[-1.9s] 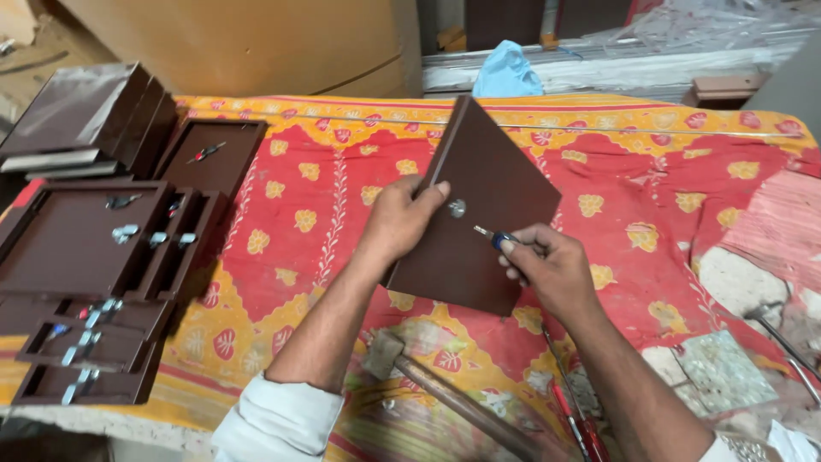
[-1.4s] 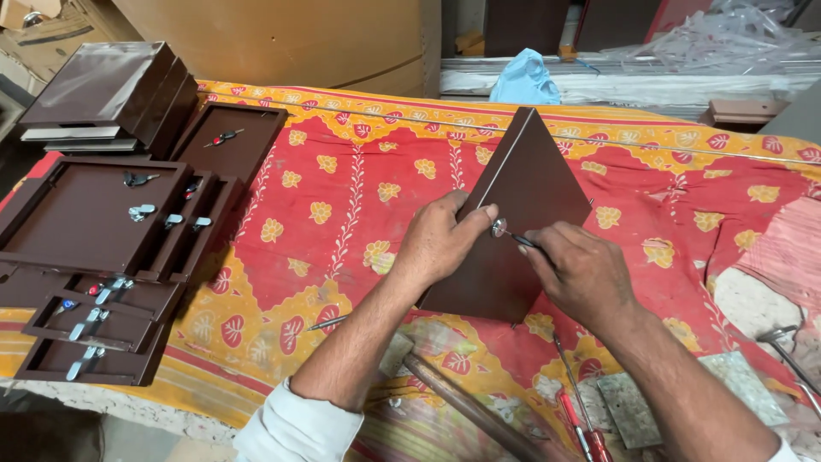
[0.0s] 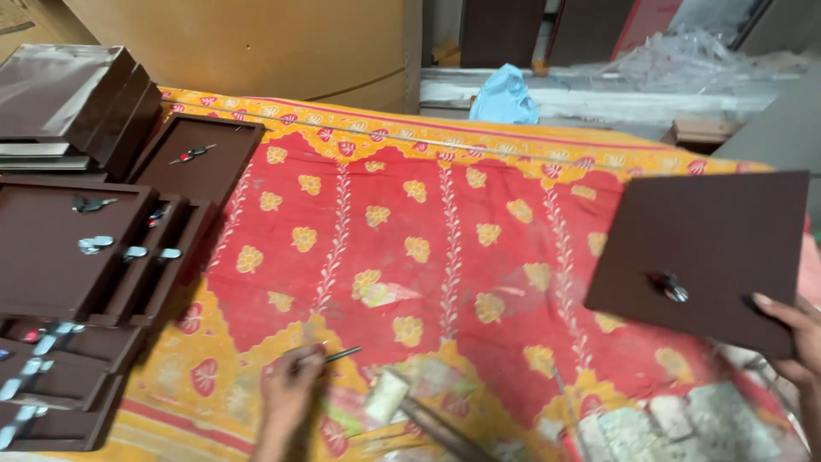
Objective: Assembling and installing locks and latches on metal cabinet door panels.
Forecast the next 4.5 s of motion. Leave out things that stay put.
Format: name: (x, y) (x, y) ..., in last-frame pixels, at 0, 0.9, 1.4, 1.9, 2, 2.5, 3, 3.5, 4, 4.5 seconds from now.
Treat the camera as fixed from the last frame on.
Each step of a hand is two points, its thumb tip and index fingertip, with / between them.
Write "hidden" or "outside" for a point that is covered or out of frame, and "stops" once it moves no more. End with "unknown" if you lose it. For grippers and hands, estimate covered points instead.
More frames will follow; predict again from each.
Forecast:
brown metal door panel: (703, 257) hidden hidden hidden hidden (610, 269) stops
brown metal door panel: (58, 250) outside outside hidden hidden outside (222, 353) (306, 298) (293, 286) (304, 277)
bunch of keys with blue cap: (90, 203) (90, 203) outside (184, 187) (236, 194) (376, 215) (462, 178) (388, 284) (374, 291) (372, 302)
left hand: (316, 359)/(317, 352) (127, 263)/(91, 258) outside (137, 444)/(120, 459) (181, 444)/(164, 460) (281, 408)/(272, 416) (289, 325)/(279, 320) (331, 264)/(318, 215) (325, 263)/(312, 220) (334, 281)/(323, 241)

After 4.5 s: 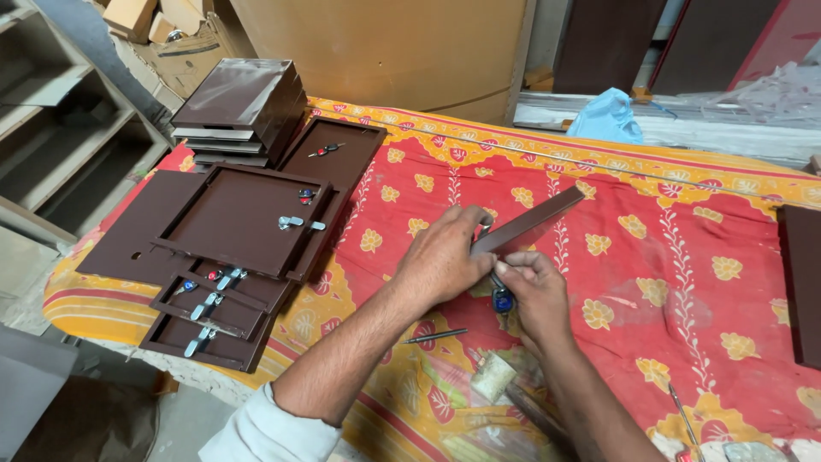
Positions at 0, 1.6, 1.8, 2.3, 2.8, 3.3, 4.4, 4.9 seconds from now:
brown metal door panel: (513, 234) (589, 203) (678, 233) (663, 246) (649, 235) (707, 262) stops
brown metal door panel: (244, 221) (244, 221) (244, 221) (244, 221) (245, 213) (222, 197) (475, 221) (492, 216)
bunch of keys with blue cap: (500, 293) (579, 208) (688, 272) (676, 275) hidden hidden hidden (718, 291)
bunch of keys with blue cap: (305, 196) (305, 196) (305, 196) (305, 196) (305, 196) (263, 174) (446, 178) (548, 252)
left hand: (489, 259)/(482, 222) (557, 190)/(546, 183) (642, 283)/(624, 268) (447, 316)/(435, 308) (299, 248)/(281, 246) (231, 231)/(231, 231) (436, 280)/(431, 271) (469, 222)/(458, 206)
right hand: (504, 268)/(509, 262) (595, 322)/(575, 317) (723, 318)/(710, 299) (728, 288)/(738, 283) (655, 281)/(661, 277) (584, 344)/(591, 339) (486, 159)/(489, 148) (540, 228)/(532, 223)

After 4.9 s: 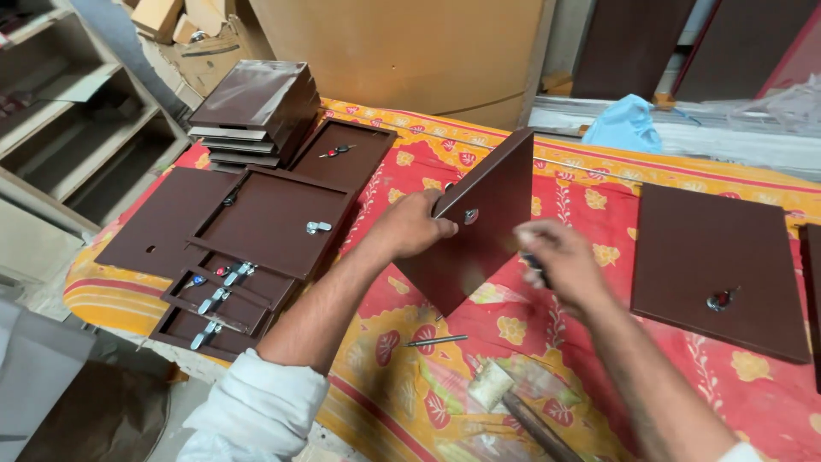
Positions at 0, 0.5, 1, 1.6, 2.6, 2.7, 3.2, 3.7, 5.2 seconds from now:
brown metal door panel: (813, 289) (813, 289) (813, 289) (813, 289) (813, 289) (813, 289) outside outside outside
brown metal door panel: (475, 225) (495, 224) (503, 227) (510, 227) (540, 204) (542, 223) (571, 248) (584, 256) (542, 257)
bunch of keys with blue cap: (532, 263) (516, 258) (518, 254) (519, 251) (549, 236) (549, 246) (555, 273) (568, 279) (542, 277)
left hand: (454, 230)/(445, 213) (478, 232)/(469, 210) (480, 240)/(471, 223) (493, 243)/(477, 195) (524, 253)/(512, 235) (529, 264)/(518, 251) (613, 314)/(599, 312) outside (500, 241)/(483, 252)
right hand: (527, 238)/(519, 232) (507, 234)/(510, 225) (528, 242)/(522, 251) (514, 257)/(515, 249) (590, 274)/(584, 255) (596, 274)/(590, 259) outside outside (609, 282)/(612, 279)

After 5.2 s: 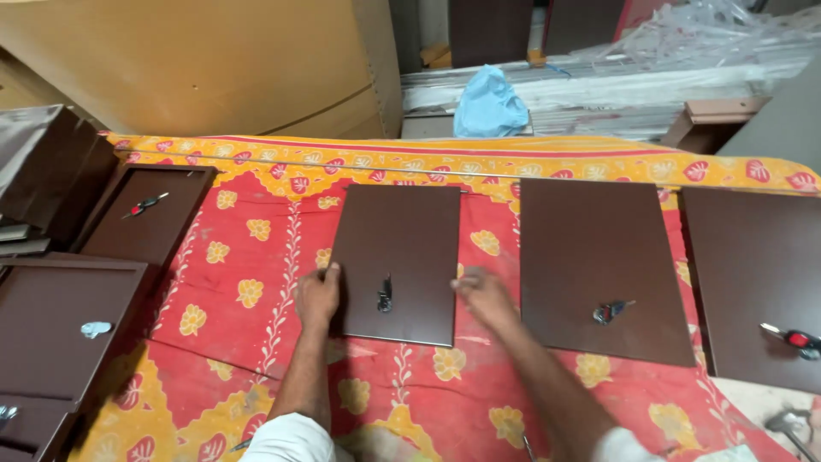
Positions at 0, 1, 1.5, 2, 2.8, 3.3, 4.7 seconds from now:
brown metal door panel: (398, 263) (442, 228) stops
brown metal door panel: (62, 327) (56, 312) (62, 306) (147, 324) (181, 303) (299, 350) (282, 367)
bunch of keys with blue cap: (385, 294) (426, 271) stops
bunch of dark-headed keys: outside outside outside hidden hidden (86, 432) outside
left hand: (336, 262)/(327, 276) (13, 392)/outside outside outside (69, 358)/(75, 285) outside/(232, 406) outside/(376, 422)
right hand: (454, 282)/(463, 274) (172, 323)/(178, 315) (52, 317)/(62, 308) (44, 409)/(68, 388) (252, 337)/(255, 320) (320, 336)/(333, 328) (421, 406)/(390, 411)

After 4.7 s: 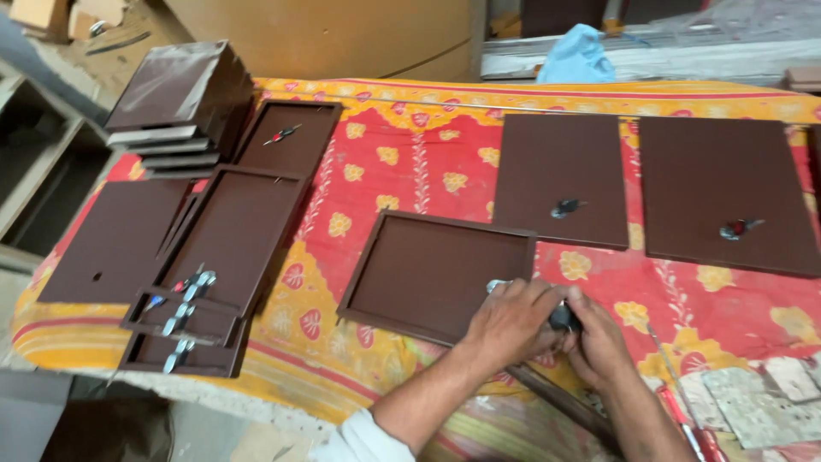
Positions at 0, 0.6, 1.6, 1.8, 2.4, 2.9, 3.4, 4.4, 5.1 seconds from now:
brown metal door panel: (434, 276) (427, 275) (316, 220) (315, 217) (331, 201) (354, 198) (353, 154) (434, 171) (440, 153)
bunch of dark-headed keys: (563, 317) (583, 311) (351, 216) (347, 212) (351, 210) (376, 222) (357, 149) (435, 197) (436, 174)
left hand: (560, 335)/(561, 294) (507, 298)/(484, 292) (291, 194)/(268, 166) (293, 195)/(273, 167) (313, 214)/(293, 164) (348, 224)/(320, 173) (317, 108)/(311, 110) (402, 215)/(407, 221) (281, 252)/(253, 240)
right hand: (583, 296)/(549, 302) (576, 314)/(572, 309) (337, 197)/(338, 192) (334, 196)/(338, 193) (336, 225)/(346, 197) (376, 228)/(375, 220) (439, 250)/(426, 258) (516, 237)/(526, 212) (486, 218)/(490, 209)

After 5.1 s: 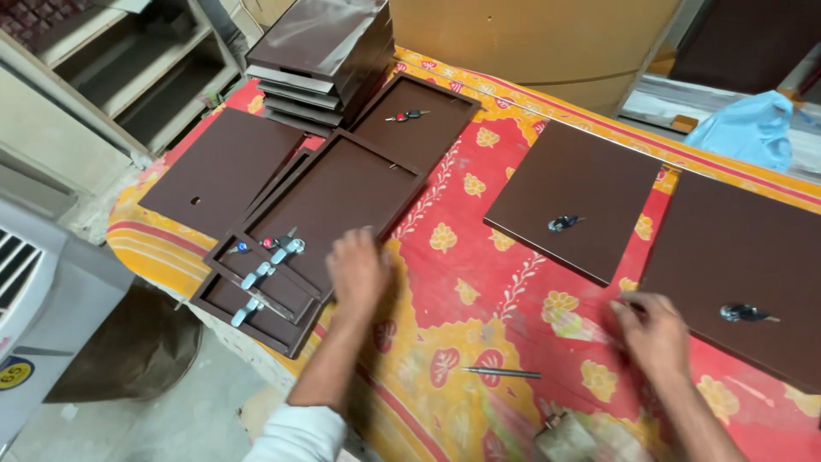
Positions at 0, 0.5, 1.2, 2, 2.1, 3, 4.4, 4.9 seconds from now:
brown metal door panel: (336, 205) (350, 218) (442, 283) (405, 280) (406, 286) (410, 294) (413, 302) (416, 267)
mallet with wooden handle: (567, 440) (586, 461) outside outside stops
left hand: (388, 252)/(366, 230) (367, 276)/(360, 274) (423, 356)/(401, 332) (390, 359)/(382, 345) (391, 367)/(380, 350) (403, 373)/(376, 350) (414, 390)/(385, 365) (383, 382)/(369, 363)
right hand: (620, 305)/(625, 295) (390, 242)/(391, 243) outside/(630, 461) outside outside outside outside outside

